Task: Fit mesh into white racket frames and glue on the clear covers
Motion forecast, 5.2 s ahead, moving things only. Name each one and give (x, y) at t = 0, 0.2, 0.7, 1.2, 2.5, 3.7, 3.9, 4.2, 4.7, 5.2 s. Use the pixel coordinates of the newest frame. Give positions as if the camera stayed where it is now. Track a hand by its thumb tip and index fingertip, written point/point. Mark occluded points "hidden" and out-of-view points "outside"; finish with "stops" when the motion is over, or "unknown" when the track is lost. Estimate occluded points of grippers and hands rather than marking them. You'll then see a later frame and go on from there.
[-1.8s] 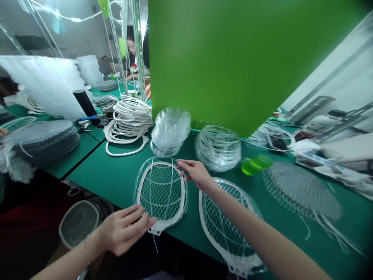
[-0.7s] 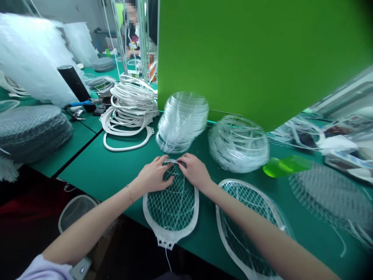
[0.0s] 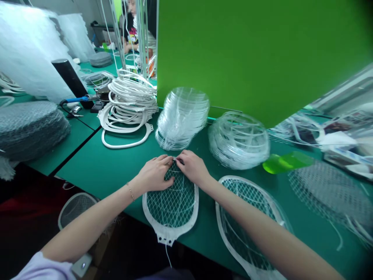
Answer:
white racket frame with mesh: (171, 198) (170, 198) (171, 194) (173, 193) (166, 190) stops
white racket frame with mesh: (252, 222) (252, 222) (252, 222) (252, 222) (252, 222) (245, 228) (240, 227) (237, 228) (245, 231) (246, 228)
clear ribbed plastic cover: (171, 197) (170, 196) (171, 191) (173, 191) (166, 188) stops
clear ribbed plastic cover: (256, 220) (256, 220) (256, 220) (256, 220) (252, 226) outside outside outside outside outside
left hand: (174, 178)/(175, 166) (175, 178)/(174, 167) (176, 181)/(174, 163) (163, 216)/(175, 183) (226, 240)/(231, 210) (257, 253)/(256, 211) (252, 261)/(241, 212) (251, 247)/(238, 213) (245, 263)/(249, 234) (236, 278)/(238, 233)
right hand: (177, 159)/(177, 162) (177, 163)/(179, 167) (173, 234)/(175, 232) (174, 230)/(176, 231) (278, 204)/(281, 207) outside outside outside outside outside

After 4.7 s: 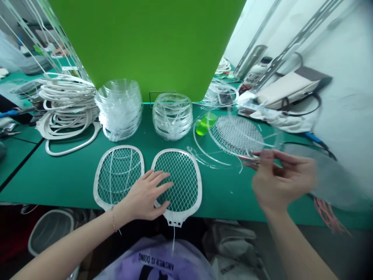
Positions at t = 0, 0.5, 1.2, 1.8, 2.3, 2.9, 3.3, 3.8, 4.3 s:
clear ribbed plastic cover: (236, 140) (225, 149) (190, 177) (188, 178) (196, 177) (205, 179) (200, 194) (193, 195) (210, 189)
left hand: (171, 203)/(175, 183) (166, 215)/(168, 185) (164, 209)/(164, 190) (161, 208)/(162, 198) (163, 214)/(164, 196) (155, 156)/(156, 150) (168, 164)/(161, 154) (161, 155)/(163, 148) (160, 186)/(161, 169)
right hand: (263, 150)/(277, 156) (259, 150)/(267, 155) (204, 151)/(207, 156) (206, 154)/(211, 159) (214, 155)/(219, 160) (216, 153)/(220, 158) (211, 162)/(213, 166) (206, 167)/(207, 171) (224, 162)/(226, 166)

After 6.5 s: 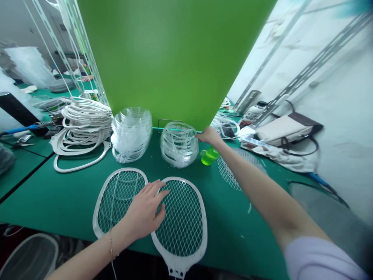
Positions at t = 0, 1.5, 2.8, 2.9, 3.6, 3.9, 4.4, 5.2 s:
clear ribbed plastic cover: hidden (195, 185) (179, 227) (179, 227) (179, 219) stops
left hand: (162, 204)/(171, 193) (171, 161)/(170, 169) (164, 184)/(167, 177) (163, 186)/(166, 179) (173, 195)/(179, 184) (174, 196)/(179, 185) stops
right hand: (194, 137)/(199, 137) (225, 186)/(224, 187) (193, 181)/(189, 176) (185, 181)/(182, 181) (183, 180)/(178, 180) (185, 181)/(182, 181) (184, 180)/(181, 182) (184, 180)/(184, 185)

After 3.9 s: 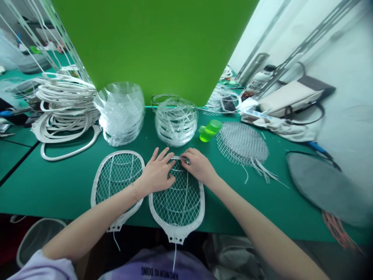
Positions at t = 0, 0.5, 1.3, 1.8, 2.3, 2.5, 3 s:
left hand: (171, 174)/(177, 163) (173, 175)/(178, 165) (171, 176)/(177, 166) (177, 175)/(173, 172) (177, 174)/(175, 169) (176, 179)/(182, 164) (172, 217)/(180, 182)
right hand: (182, 159)/(179, 159) (182, 158)/(179, 161) (182, 158)/(181, 163) (177, 168)/(179, 168) (178, 164)/(177, 163) (182, 180)/(180, 166) (180, 233)/(182, 230)

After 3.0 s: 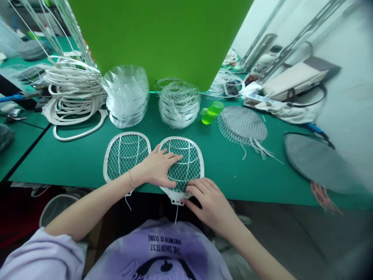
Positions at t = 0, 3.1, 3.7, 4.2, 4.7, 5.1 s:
fine gray mesh with red wire: hidden (323, 158) (278, 153) (237, 149) (184, 163) (181, 165)
left hand: (176, 184)/(184, 157) (173, 195)/(179, 178) (169, 196)/(176, 181) (166, 191)/(163, 169) (168, 192)/(157, 164) (170, 193)/(165, 167)
right hand: (183, 196)/(185, 194) outside unknown

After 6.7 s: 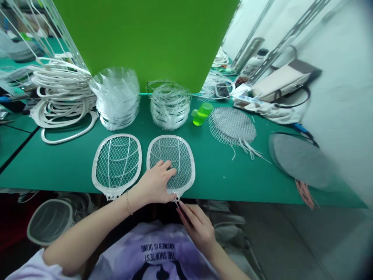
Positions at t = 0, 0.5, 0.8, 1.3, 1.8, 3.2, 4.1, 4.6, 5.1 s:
white racket frame with mesh: (117, 163) (117, 163) (117, 163) (117, 163) (117, 163) (123, 163) (125, 163) (125, 164) (119, 174)
clear ribbed plastic cover: (117, 161) (117, 161) (117, 161) (117, 161) (117, 161) (122, 161) (125, 161) (124, 162) (118, 172)
left hand: (176, 194)/(175, 178) (174, 194)/(176, 175) (174, 194)/(175, 174) (170, 190)/(175, 173) (172, 194)/(176, 171) (119, 199)/(126, 196) (120, 200)/(130, 197) (122, 201)/(131, 197) (72, 209)/(63, 193)
right hand: (183, 211)/(178, 201) (179, 209)/(173, 212) (180, 212)/(175, 213) (177, 208)/(170, 204) (176, 213)/(169, 212) (127, 202)/(128, 215) (126, 195)/(125, 209) (125, 194)/(123, 208) (99, 206)/(100, 199)

